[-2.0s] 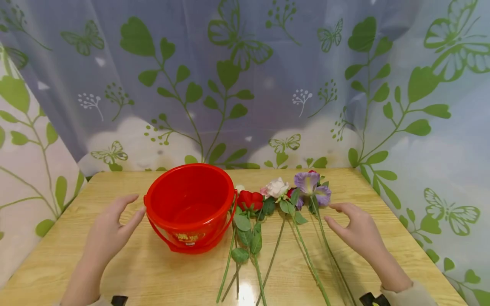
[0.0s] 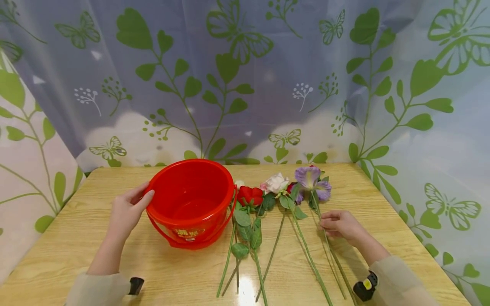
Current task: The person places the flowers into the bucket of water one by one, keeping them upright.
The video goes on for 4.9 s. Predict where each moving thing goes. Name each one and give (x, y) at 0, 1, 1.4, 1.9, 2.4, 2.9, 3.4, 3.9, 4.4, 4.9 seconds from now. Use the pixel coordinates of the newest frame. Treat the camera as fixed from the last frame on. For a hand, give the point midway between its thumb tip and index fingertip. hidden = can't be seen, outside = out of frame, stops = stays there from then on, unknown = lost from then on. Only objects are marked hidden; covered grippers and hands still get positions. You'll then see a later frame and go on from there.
purple iris flower: (312, 188) (315, 159) (306, 145) (292, 109) (292, 69) (282, 63) (234, 98) (206, 126) (201, 132) (202, 139)
right hand: (317, 215) (318, 197) (306, 190) (288, 169) (273, 141) (250, 128) (220, 154) (207, 177) (205, 181) (203, 180)

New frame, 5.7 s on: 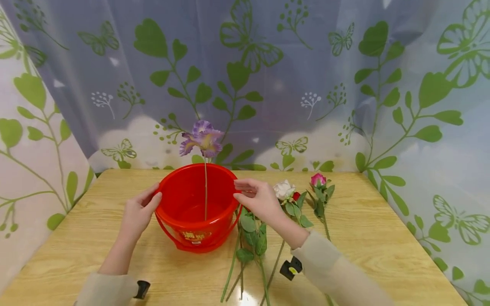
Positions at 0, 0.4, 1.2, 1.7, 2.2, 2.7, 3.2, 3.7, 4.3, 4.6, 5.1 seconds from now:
bright pink rose: (321, 200) (321, 200) (321, 200) (321, 200) (321, 200) (321, 200) (321, 198) (325, 189) (329, 168) (329, 152) (322, 119)
right hand: (234, 188) (267, 192) (316, 205) (327, 211) (325, 221) (323, 225) (323, 227) (328, 219) (329, 203) (325, 189) (309, 164)

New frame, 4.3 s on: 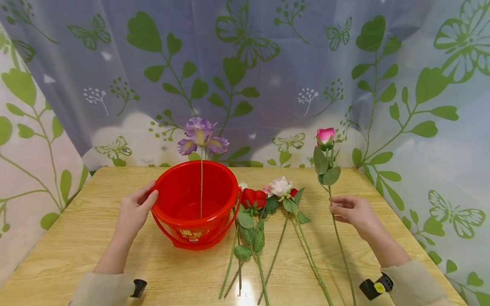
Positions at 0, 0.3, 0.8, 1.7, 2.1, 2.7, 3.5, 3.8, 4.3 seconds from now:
bright pink rose: (328, 167) (328, 150) (320, 116) (327, 76) (278, 96) (242, 118) (236, 127) (237, 128) (229, 131)
right hand: (326, 200) (322, 186) (306, 161) (281, 121) (251, 141) (230, 160) (224, 161) stops

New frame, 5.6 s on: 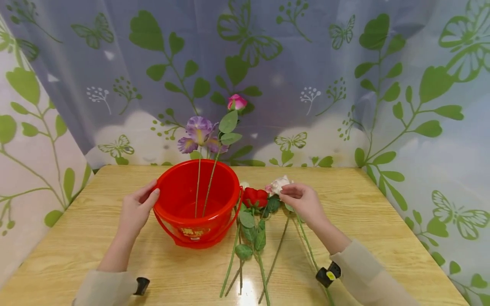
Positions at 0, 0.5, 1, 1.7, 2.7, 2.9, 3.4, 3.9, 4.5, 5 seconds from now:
large white rose: (284, 190) (284, 190) (284, 190) (284, 190) (291, 199) (292, 195) (291, 178) (283, 151) (281, 99) (286, 70)
right hand: (279, 191) (297, 205) (302, 222) (302, 233) (304, 230) (305, 226) (299, 212) (287, 191) (272, 156) (257, 132)

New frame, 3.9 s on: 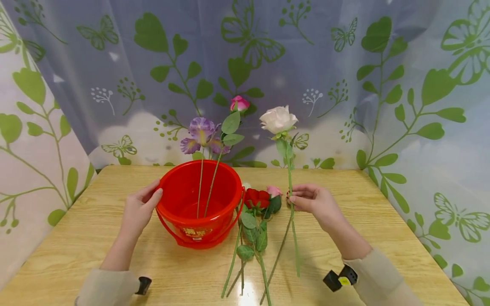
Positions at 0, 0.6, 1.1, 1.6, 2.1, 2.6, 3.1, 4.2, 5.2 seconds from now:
large white rose: (286, 151) (285, 100) (290, 72) (262, 94) (236, 124) (227, 133) (225, 141) (237, 152) (237, 152)
right hand: (288, 192) (274, 157) (260, 133) (241, 144) (229, 167) (224, 176) (222, 177) (250, 187) (290, 219)

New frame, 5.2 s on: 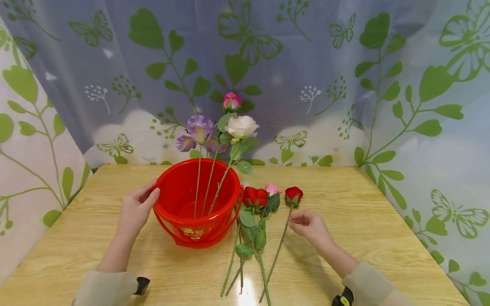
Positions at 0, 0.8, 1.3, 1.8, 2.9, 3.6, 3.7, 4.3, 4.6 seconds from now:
red rosebud on bare stem: (291, 210) (291, 210) (291, 210) (291, 211) (308, 186) (317, 160) (317, 157) (313, 133) (316, 115)
right hand: (288, 217) (287, 226) (283, 227) (282, 226) (294, 205) (296, 183) (296, 181) (290, 163) (289, 149)

